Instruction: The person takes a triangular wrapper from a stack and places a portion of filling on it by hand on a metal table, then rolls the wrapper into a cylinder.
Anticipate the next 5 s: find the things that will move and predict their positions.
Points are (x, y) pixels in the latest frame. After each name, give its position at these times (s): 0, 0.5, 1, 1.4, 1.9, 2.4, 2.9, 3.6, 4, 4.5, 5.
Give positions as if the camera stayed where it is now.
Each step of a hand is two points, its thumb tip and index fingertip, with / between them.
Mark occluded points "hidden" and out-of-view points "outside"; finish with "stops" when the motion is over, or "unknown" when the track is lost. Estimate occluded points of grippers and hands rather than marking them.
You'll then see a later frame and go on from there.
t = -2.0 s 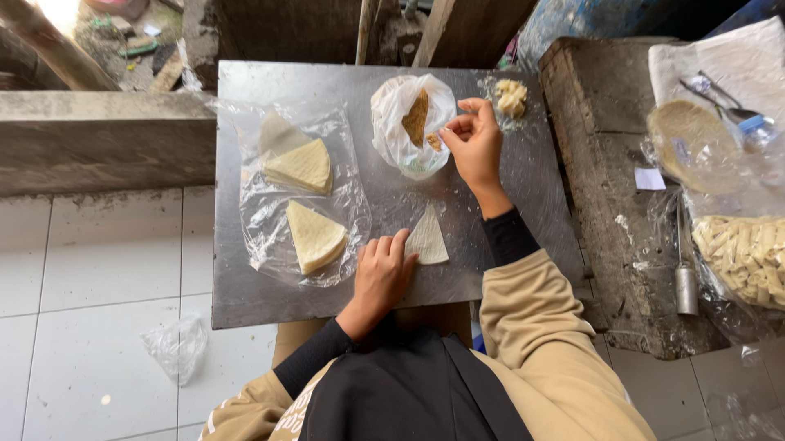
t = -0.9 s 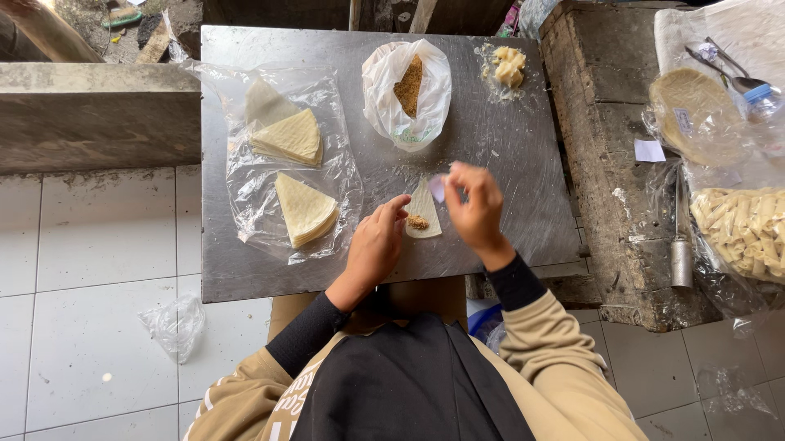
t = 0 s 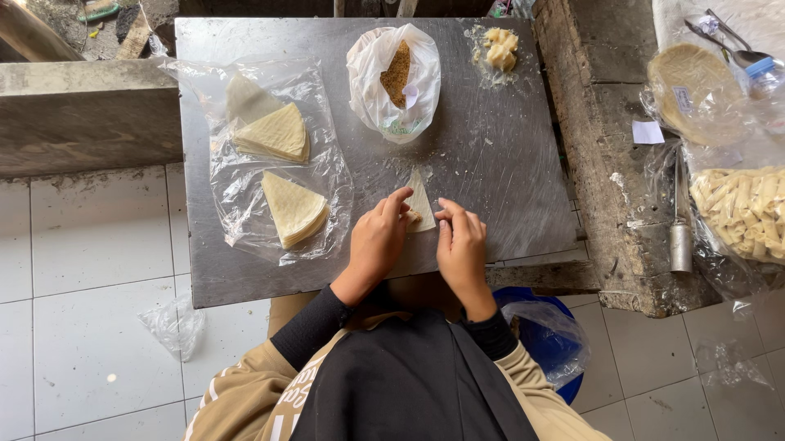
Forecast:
triangular pastry wrapper: (418, 206) (415, 197) (412, 198) (414, 199) (414, 191) (415, 196) (414, 189) (414, 186) (413, 190) stops
left hand: (405, 216)/(407, 189) (406, 217)/(407, 190) (403, 222)/(413, 200) (406, 214)/(410, 193) (412, 201)/(406, 170) (409, 208)/(411, 185) (413, 194)/(403, 171) (407, 188)/(408, 169) (405, 197)/(406, 180) (400, 201)/(406, 184) (403, 184)/(392, 151)
right hand: (444, 219)/(443, 198) (416, 214)/(429, 192) (420, 215)/(422, 186) (414, 221)/(423, 186) (416, 198)/(423, 165) (417, 212)/(425, 178) (414, 198)/(426, 162) (418, 192)/(427, 162) (419, 196)/(425, 171) (418, 205)/(425, 180) (408, 183)/(424, 158)

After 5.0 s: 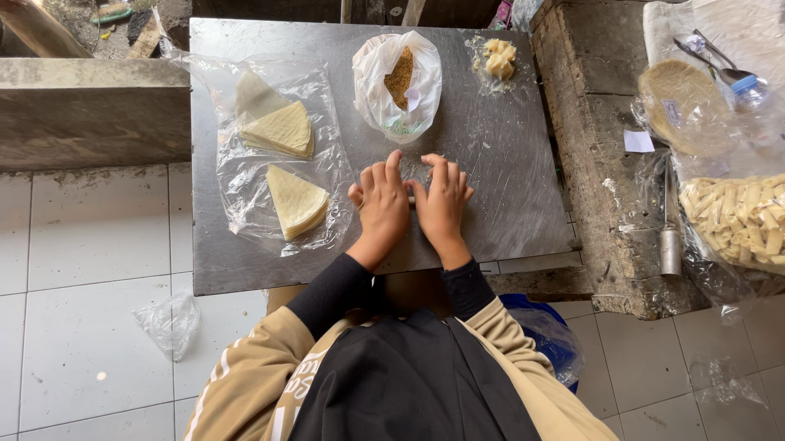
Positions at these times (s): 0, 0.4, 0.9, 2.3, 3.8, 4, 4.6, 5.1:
triangular pastry wrapper: hidden hidden hidden (301, 195) (409, 210) stops
left hand: (406, 183)/(396, 150) (345, 178)/(326, 144) (307, 215)/(289, 183) (304, 190)/(295, 173) (397, 216)/(391, 186) (396, 218)/(390, 188) (398, 221)/(390, 191) (400, 223)/(393, 195)
right hand: (411, 182)/(426, 158) (421, 196)/(434, 162) (411, 197)/(408, 171) (764, 185)/(781, 176) (424, 215)/(429, 183) (428, 221)/(433, 188) stops

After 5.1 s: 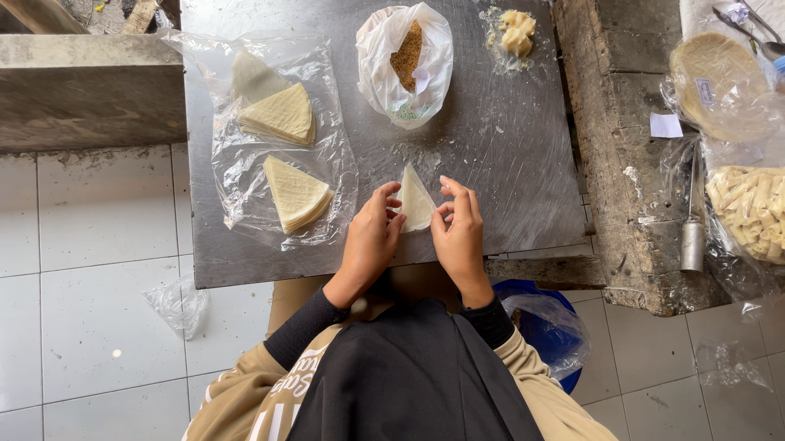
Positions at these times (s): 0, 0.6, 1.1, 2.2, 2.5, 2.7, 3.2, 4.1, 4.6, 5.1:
left hand: (402, 215)/(395, 186) (409, 220)/(408, 187) (414, 225)/(414, 188) (401, 220)/(388, 184) (402, 221)/(388, 185) (402, 221)/(390, 184) (403, 222)/(403, 193) stops
right hand: (436, 212)/(444, 178) (425, 210)/(448, 175) (433, 212)/(462, 172) (426, 203)/(449, 167) (426, 202)/(449, 166) (426, 202)/(448, 167) (426, 203)/(448, 168) (430, 195)/(403, 174) (436, 185)/(411, 176) (437, 169)/(413, 161)

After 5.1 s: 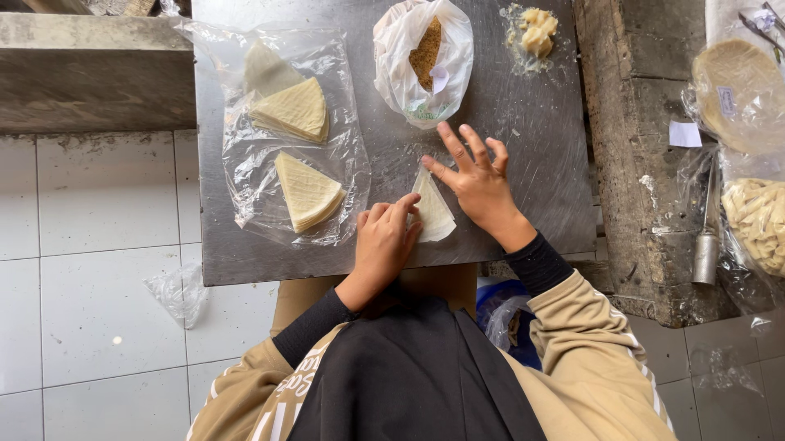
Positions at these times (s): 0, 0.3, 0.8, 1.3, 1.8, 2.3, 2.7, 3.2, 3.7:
small white paper scoop: (439, 77) (439, 77) (439, 77) (439, 77) (439, 77) (439, 77) (433, 71) (416, 59) (441, 64)
right hand: (450, 169)/(426, 159) (446, 194)/(420, 186) (448, 184)/(430, 176) (447, 184)/(428, 165) (456, 196)/(430, 179) (449, 63)/(451, 33) (436, 53)/(427, 31) (417, 56)/(416, 32) (444, 51)/(462, 20)

